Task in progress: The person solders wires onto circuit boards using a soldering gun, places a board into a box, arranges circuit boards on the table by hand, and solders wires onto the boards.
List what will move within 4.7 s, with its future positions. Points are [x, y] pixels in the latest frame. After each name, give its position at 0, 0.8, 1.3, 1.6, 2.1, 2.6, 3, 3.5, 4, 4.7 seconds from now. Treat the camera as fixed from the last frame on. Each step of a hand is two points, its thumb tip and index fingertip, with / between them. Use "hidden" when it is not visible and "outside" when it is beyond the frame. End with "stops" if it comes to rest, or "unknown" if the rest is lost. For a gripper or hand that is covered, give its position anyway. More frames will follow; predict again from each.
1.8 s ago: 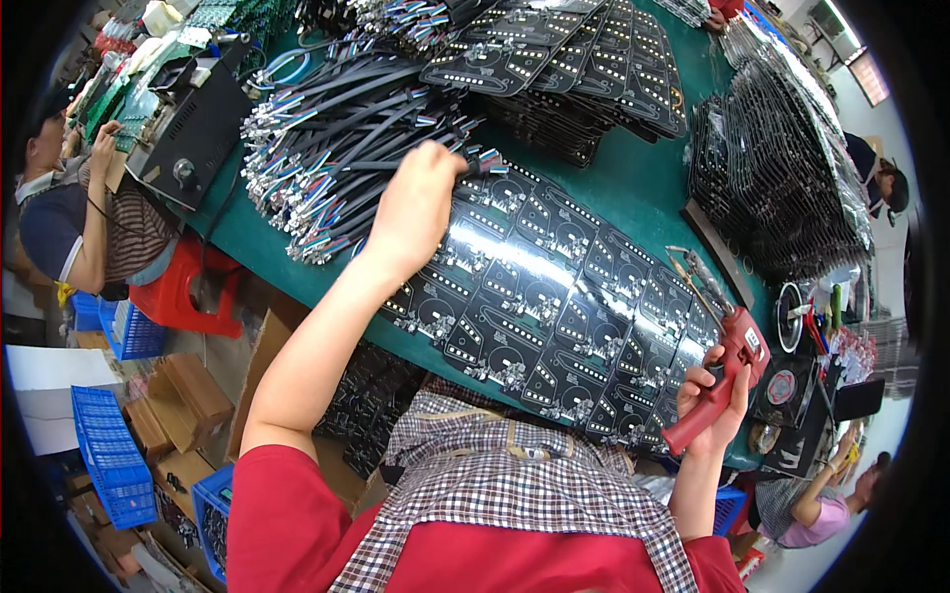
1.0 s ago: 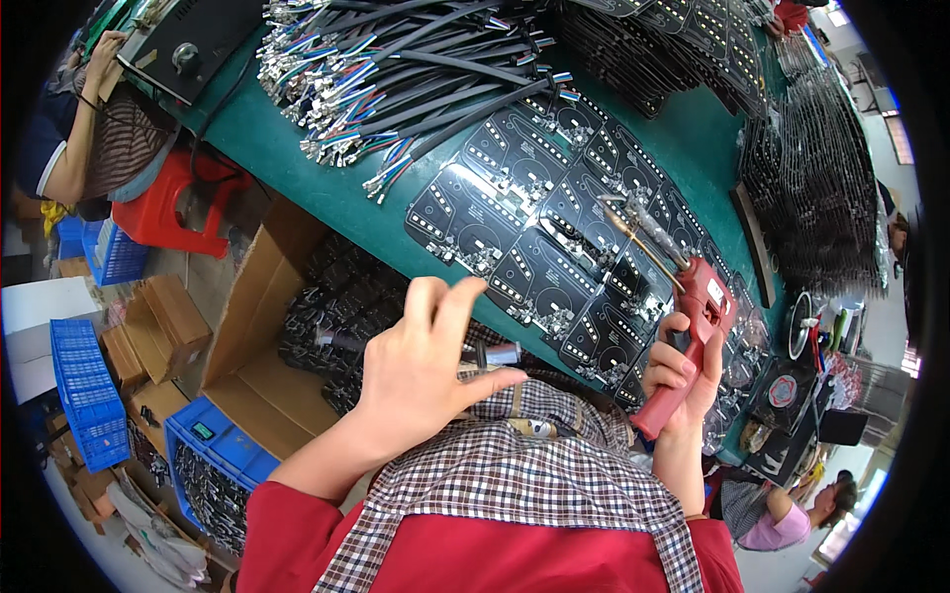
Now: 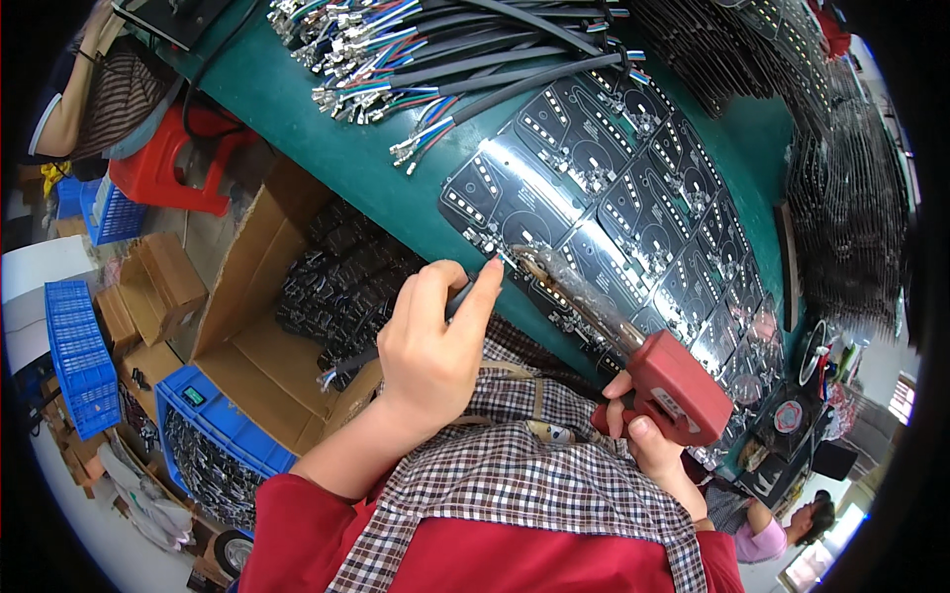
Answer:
red soldering gun: [661, 371] [646, 375] [658, 376] [647, 376] [673, 368] [683, 330] [688, 357] [687, 358] [681, 360] [736, 285]
black sleeved cable with colored wires: [411, 329] [407, 339] [407, 340] [411, 344] [401, 345] [415, 347] [437, 337] [472, 321] [480, 324] [483, 322]
left hand: [473, 311]/[489, 265] [477, 302]/[492, 263] [478, 303]/[494, 263] [479, 310]/[495, 266] [484, 311]/[499, 261] [486, 300]/[500, 255] [499, 303]/[517, 270] [532, 281]/[547, 248] [534, 288]/[558, 249] [538, 285]/[547, 258]
right hand: [636, 428]/[624, 359] [593, 430]/[625, 357] [628, 425]/[623, 368] [616, 429]/[624, 361] [639, 421]/[646, 355] [637, 381]/[644, 343] [650, 395]/[653, 353] [648, 403]/[649, 363] [637, 409]/[636, 380] [745, 330]/[698, 277]

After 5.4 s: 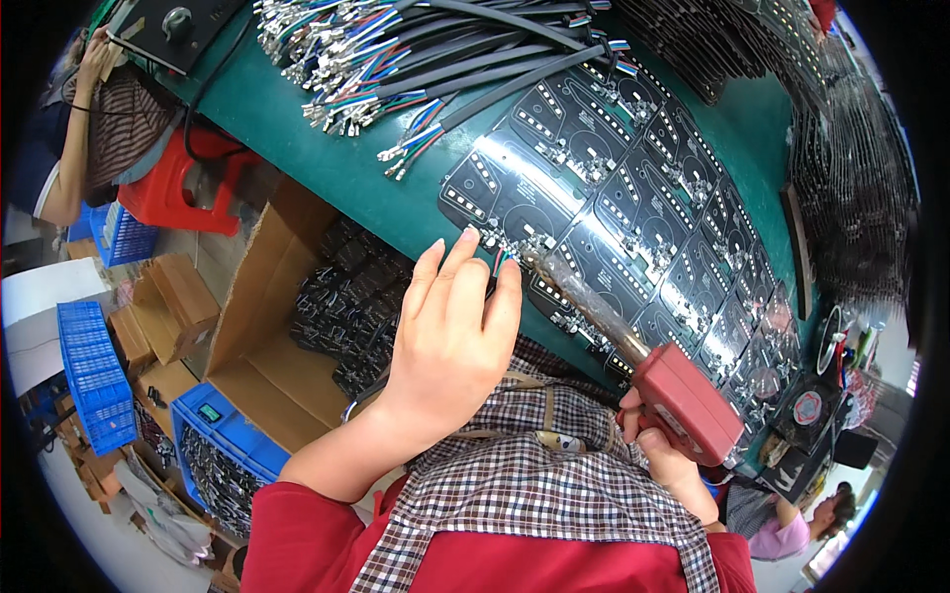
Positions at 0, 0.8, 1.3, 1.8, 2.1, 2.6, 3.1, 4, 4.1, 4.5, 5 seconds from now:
red soldering gun: [668, 378] [740, 354] [714, 277] [716, 278] [682, 365] [655, 377] [771, 375] [806, 264] [806, 262] [723, 271] [690, 300]
black sleeved cable with colored wires: [433, 344] [435, 351] [452, 326] [463, 333] [463, 335] [458, 337] [453, 339] [408, 356] [408, 356] hidden hidden
black sleeved cable with colored wires: hidden hidden hidden hidden hidden hidden hidden [458, 30] outside [424, 296] [419, 296]
left hand: [489, 305]/[510, 264] [497, 304]/[509, 266] [497, 292]/[517, 261] [510, 284]/[509, 262] [510, 287]/[508, 263] unknown
right hand: [618, 427]/[621, 394] [708, 409]/[696, 323] [729, 310]/[684, 265] [729, 326]/[685, 275] [651, 428]/[646, 357] [603, 437]/[620, 389] [713, 458]/[740, 361] [797, 312]/[785, 269] [795, 314]/[783, 266] [703, 348]/[699, 276] [667, 374]/[666, 302]

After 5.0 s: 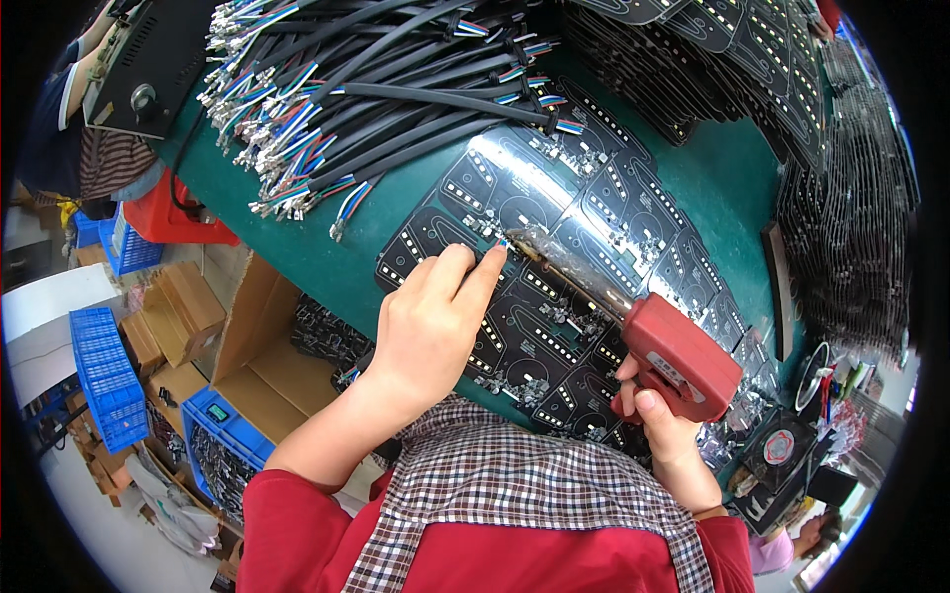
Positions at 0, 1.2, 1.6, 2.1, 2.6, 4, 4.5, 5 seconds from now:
red soldering gun: [661, 334] [648, 345] [639, 353] [659, 359] [646, 361] [660, 370] [641, 366] [711, 394]
left hand: [470, 292]/[495, 252] [466, 302]/[497, 262] [475, 304]/[496, 257] [473, 313]/[500, 259] [476, 311]/[500, 261] [484, 307]/[505, 264] stops
right hand: [633, 398]/[641, 332] [615, 405]/[619, 366] [609, 410]/[633, 349] [623, 420]/[645, 341] [605, 420]/[632, 361] [612, 423]/[625, 382] [599, 421]/[622, 373] [650, 425]/[678, 381]

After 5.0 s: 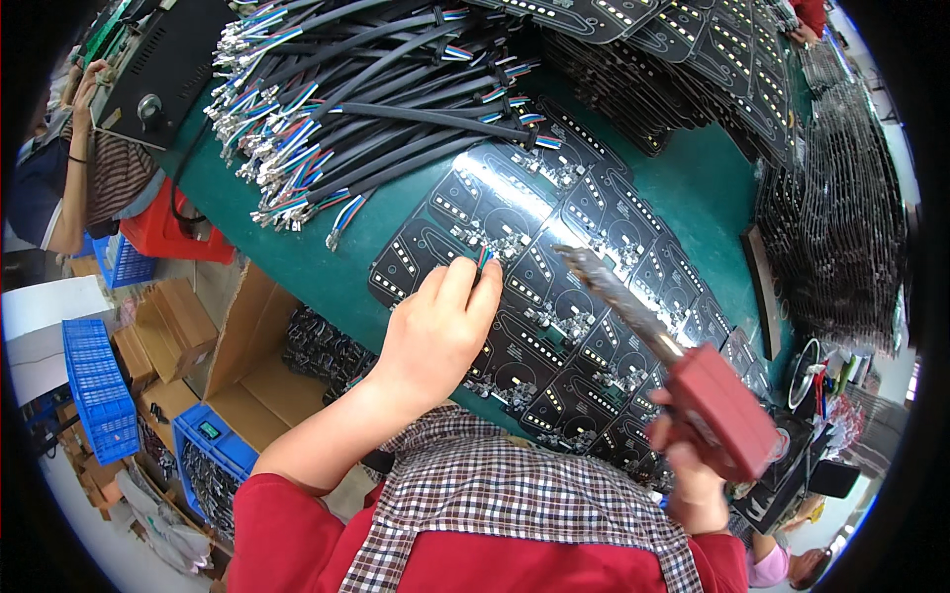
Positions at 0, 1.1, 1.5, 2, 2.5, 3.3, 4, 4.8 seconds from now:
red soldering gun: [702, 385] [706, 283] [679, 264] [666, 273] [673, 279] [682, 282] [673, 295] [656, 302]
black sleeved cable with colored wires: hidden [438, 238] [435, 250] [434, 253] [437, 258] [441, 267] [448, 261] [449, 262]
left hand: [472, 307]/[490, 263] [494, 222]/[533, 181] [493, 243]/[522, 190] [496, 245]/[519, 191] [495, 250]/[518, 192] [503, 246]/[518, 201] [507, 244]/[523, 202] [509, 247]/[532, 202]
right hand: [642, 421]/[668, 376] [692, 336]/[697, 281] [660, 327]/[665, 275] [643, 333]/[648, 300] [649, 342]/[662, 277] [660, 342]/[662, 291] [635, 362]/[655, 292] [624, 364]/[640, 309]

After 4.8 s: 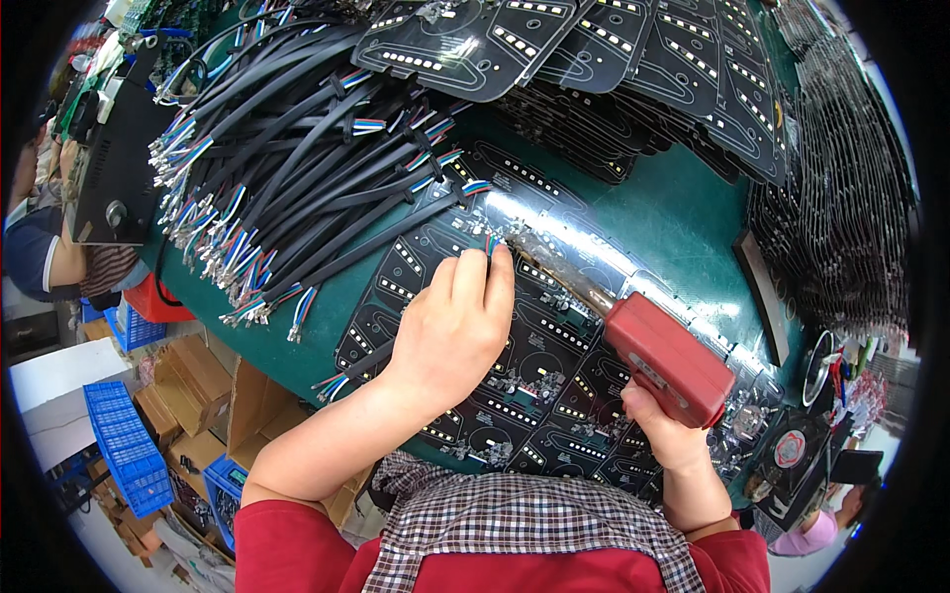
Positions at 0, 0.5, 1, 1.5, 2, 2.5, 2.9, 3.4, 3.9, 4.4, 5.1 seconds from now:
red soldering gun: [643, 332] [759, 372] [754, 444] [663, 472] [629, 473] [628, 462] [627, 457] [625, 464] [630, 456] [623, 461] [624, 467]
black sleeved cable with colored wires: [411, 329] [419, 291] stops
black sleeved cable with colored wires: hidden [371, 228] [227, 131] [404, 448] [417, 441] stops
left hand: [479, 296]/[496, 247] [480, 229]/[484, 195] [350, 66]/[372, 52] [455, 451]/[460, 438] [469, 444]/[476, 419] [477, 438]/[477, 418] [473, 429]/[477, 419] [471, 442]/[479, 416] stops
right hand: [610, 401]/[627, 340] [731, 438]/[747, 358] [720, 488]/[751, 428] [632, 523]/[647, 452] [598, 524]/[624, 441] [594, 515]/[621, 440] [583, 504]/[604, 455] [595, 510]/[617, 441] [587, 503]/[605, 452] [591, 508]/[612, 443] [592, 508]/[602, 465]

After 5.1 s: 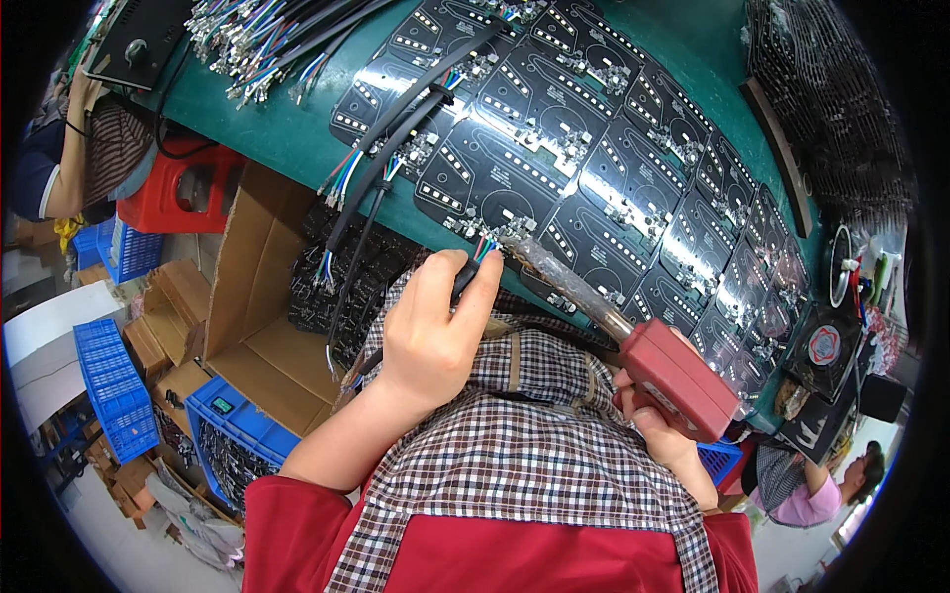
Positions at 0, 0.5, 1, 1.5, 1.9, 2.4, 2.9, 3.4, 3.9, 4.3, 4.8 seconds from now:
red soldering gun: [658, 356] [654, 352] [691, 338] [683, 351] [661, 354] [644, 349] [684, 337] [817, 244] [788, 165] [769, 183] [745, 227]
black sleeved cable with colored wires: [413, 323] [418, 321] [423, 305] [440, 307] [452, 310] [453, 310] [450, 312] [443, 321] stops
black sleeved cable with colored wires: hidden hidden hidden hidden hidden hidden hidden hidden outside hidden [640, 334]
left hand: [476, 301]/[487, 253] [482, 288]/[495, 247] [485, 266]/[495, 246] [496, 244]/[506, 244] [501, 245]/[501, 243] [499, 237]/[496, 243] [498, 235]/[500, 240] [441, 32]/outside outside unknown
right hand: [621, 410]/[630, 359] [610, 406]/[621, 365] [666, 400]/[667, 318] [659, 407]/[663, 326] [620, 409]/[644, 334] [600, 396]/[633, 334] [663, 396]/[660, 324] [821, 306]/[803, 249] [794, 209]/[781, 171] [769, 240]/[753, 181] [684, 285]/[726, 226]

